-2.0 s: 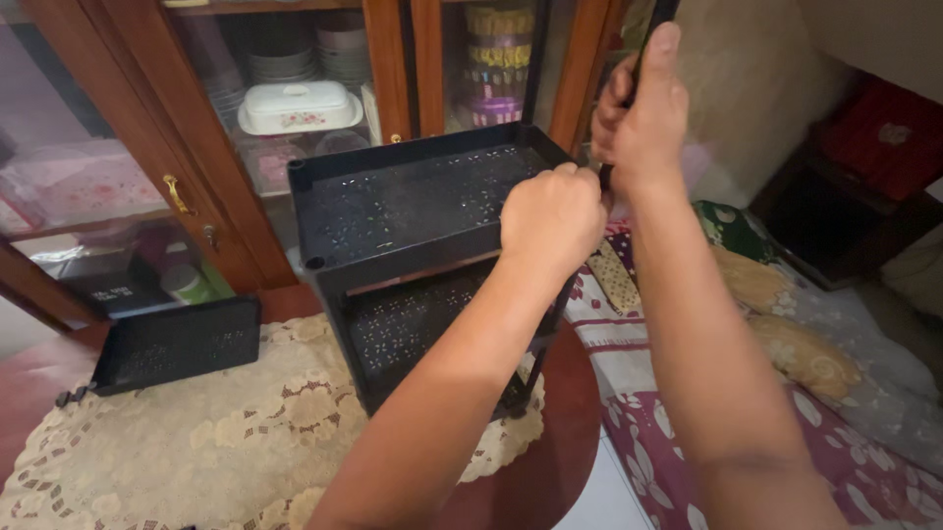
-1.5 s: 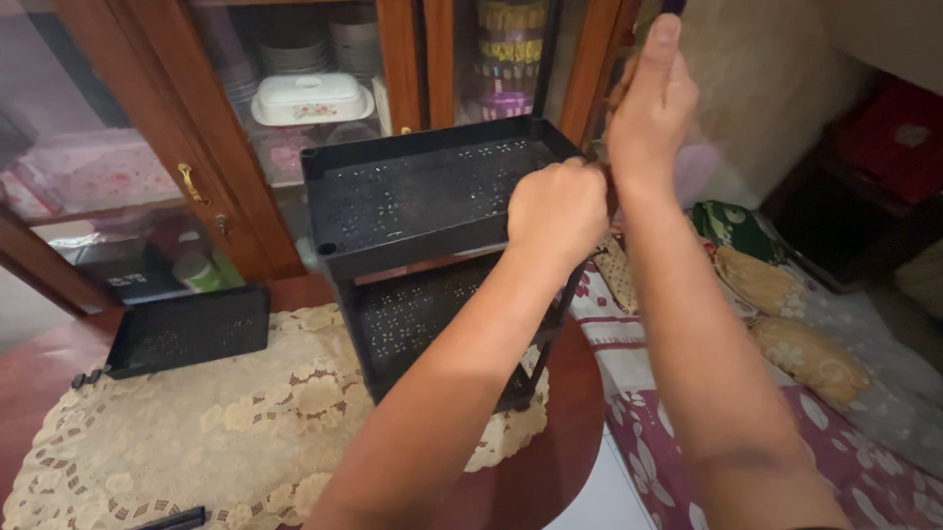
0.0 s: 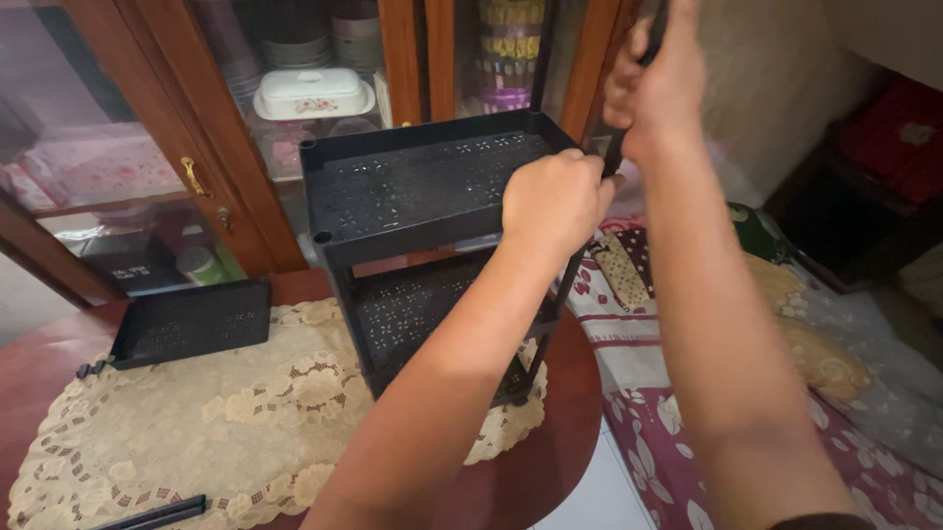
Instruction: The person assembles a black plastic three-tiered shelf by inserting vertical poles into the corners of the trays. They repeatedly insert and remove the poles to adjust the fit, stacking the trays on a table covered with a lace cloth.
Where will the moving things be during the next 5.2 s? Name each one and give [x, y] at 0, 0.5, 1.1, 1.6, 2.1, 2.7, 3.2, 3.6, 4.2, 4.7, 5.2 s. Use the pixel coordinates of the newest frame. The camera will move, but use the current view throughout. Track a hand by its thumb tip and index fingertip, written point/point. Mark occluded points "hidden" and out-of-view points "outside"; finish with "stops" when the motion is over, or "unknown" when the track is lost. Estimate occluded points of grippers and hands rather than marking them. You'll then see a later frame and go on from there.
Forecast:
black plastic pole: [650, 50] [650, 75] [499, 109] outside outside [82, 492] [99, 520] [104, 518] [107, 519] [120, 522] [115, 518]
left hand: [612, 184]/[591, 182] [617, 181]/[588, 173] [397, 72]/[410, 56] outside outside [9, 519]/[18, 517] outside outside outside outside [35, 498]/[18, 493]
right hand: outside/[645, 54] [717, 3]/[666, 25] [517, 39]/[504, 54] [44, 291]/[25, 253] [10, 428]/[25, 395] [154, 479]/[154, 468] [173, 497]/[172, 490] [171, 500]/[171, 492] [171, 500]/[172, 493] [189, 486]/[199, 475] [344, 474]/[351, 463]

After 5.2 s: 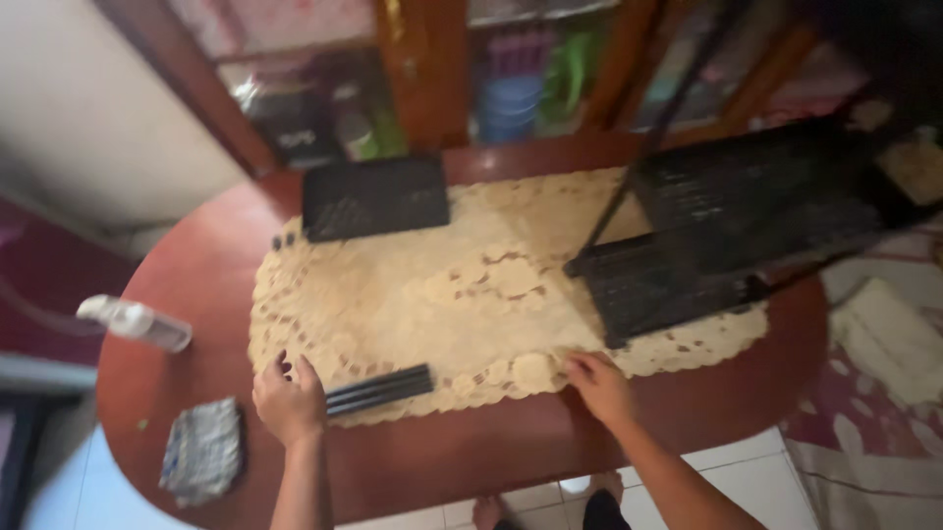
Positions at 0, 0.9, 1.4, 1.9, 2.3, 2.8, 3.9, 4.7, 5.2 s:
left hand: [302, 359]/[283, 352] outside outside outside outside outside outside outside outside
right hand: [572, 364]/[572, 354] outside outside outside outside outside outside outside outside

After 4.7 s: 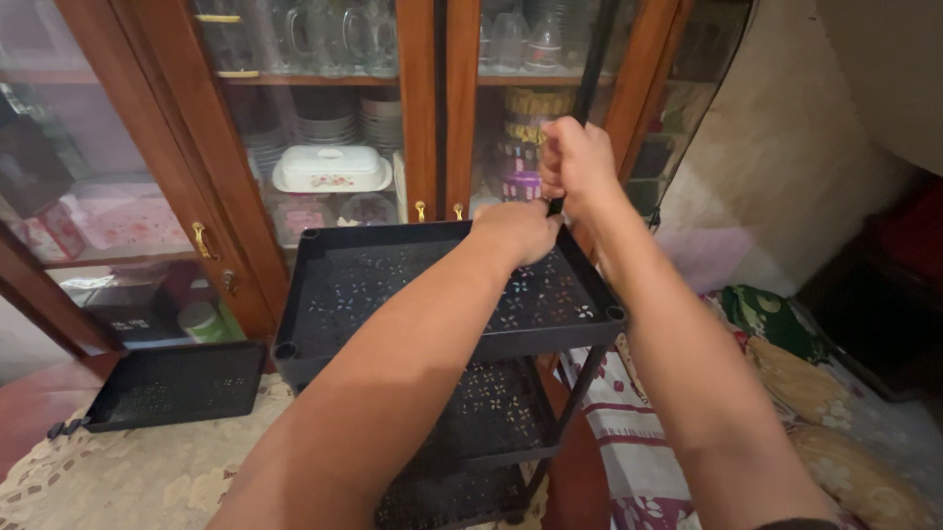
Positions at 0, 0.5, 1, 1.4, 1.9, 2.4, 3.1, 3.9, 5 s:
black plastic pole: [586, 91] [580, 95] [588, 91] [578, 95] [586, 99] [595, 96] [620, 97] [544, 101] [387, 158]
left hand: [559, 216]/[544, 216] [561, 217]/[545, 211] [561, 216]/[546, 211] [565, 217]/[546, 207] [563, 218]/[544, 216] [558, 217]/[547, 207] [565, 215]/[553, 211] [495, 3]/outside [228, 107]/[243, 121]
right hand: [550, 124]/[569, 150] [547, 124]/[559, 143] [553, 115]/[579, 143] [547, 114]/[547, 139] [556, 120]/[566, 141] [555, 188]/[575, 178] [576, 175]/[586, 170] [579, 199]/[582, 186] [560, 172]/[548, 152]

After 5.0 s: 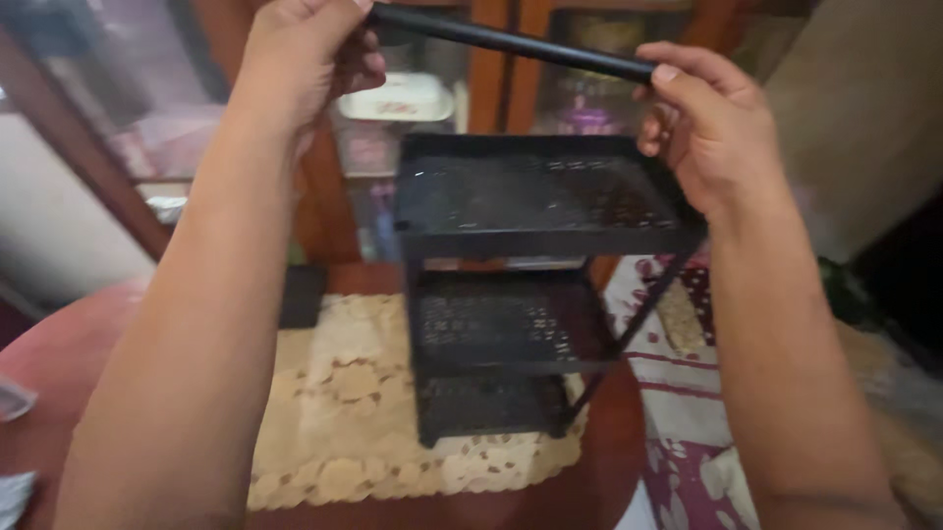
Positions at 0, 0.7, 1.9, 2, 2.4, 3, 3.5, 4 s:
black plastic pole: [513, 43] [100, 247] [189, 473] [190, 473] [191, 477] [188, 477] [192, 480] [192, 471]
left hand: outside/[365, 11] outside [105, 477]/[103, 483] [108, 479]/[106, 484] [112, 479]/[108, 486] [113, 479]/[106, 487] [112, 477]/[106, 490] [149, 384]/[145, 386]
right hand: [663, 72]/[651, 53] [217, 272]/[223, 256] [241, 463]/[248, 455] [240, 463]/[247, 456] [240, 466]/[246, 459] [239, 466]/[245, 459] [249, 469]/[262, 452] [314, 448]/[320, 435]

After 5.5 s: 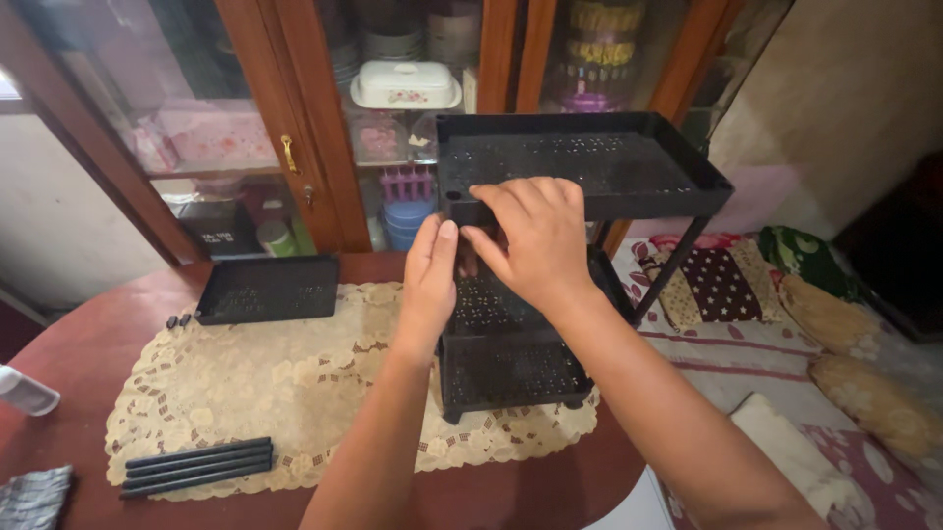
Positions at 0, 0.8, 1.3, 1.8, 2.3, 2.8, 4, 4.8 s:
left hand: [448, 224]/[466, 230] [454, 225]/[471, 223] [455, 225]/[468, 238] [454, 224]/[467, 243] [454, 223]/[467, 242] [425, 188]/[434, 176] [437, 155]/[445, 139] [439, 154]/[449, 169]
right hand: [467, 231]/[477, 191] [467, 227]/[475, 183] [466, 223]/[474, 183] [465, 223]/[475, 182] [466, 223]/[477, 180] [468, 220]/[481, 178] [457, 116]/[454, 118] [457, 121]/[453, 120]

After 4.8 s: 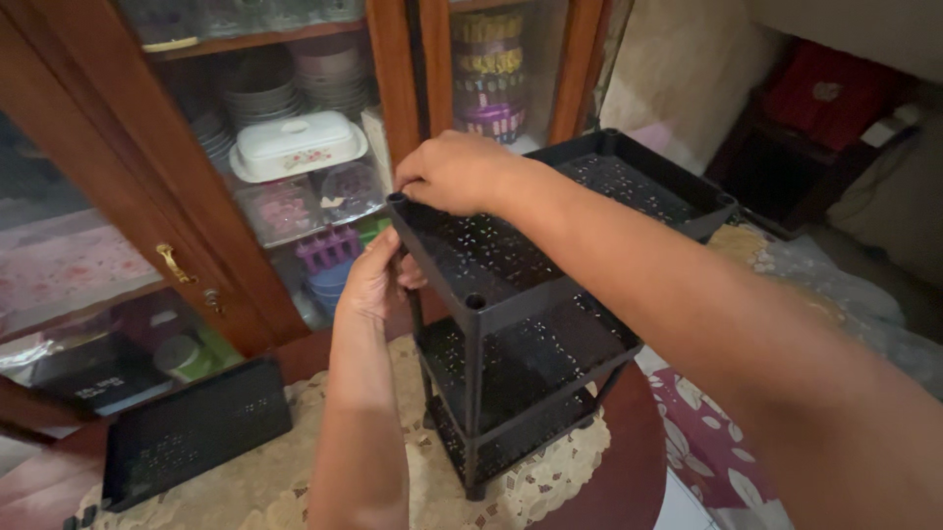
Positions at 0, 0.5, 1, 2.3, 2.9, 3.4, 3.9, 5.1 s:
left hand: [392, 231]/[406, 242] [394, 228]/[407, 246] [414, 230]/[412, 214] [412, 236]/[409, 203] [417, 220]/[421, 199] [413, 215]/[420, 201] [413, 161]/[410, 121] [741, 202]/[714, 204]
right hand: [410, 192]/[400, 190] [410, 192]/[402, 190] [409, 187]/[400, 187] [412, 187]/[404, 184] [411, 185]/[404, 183] [411, 182]/[408, 183] [752, 157]/[734, 142] [699, 217]/[680, 226]

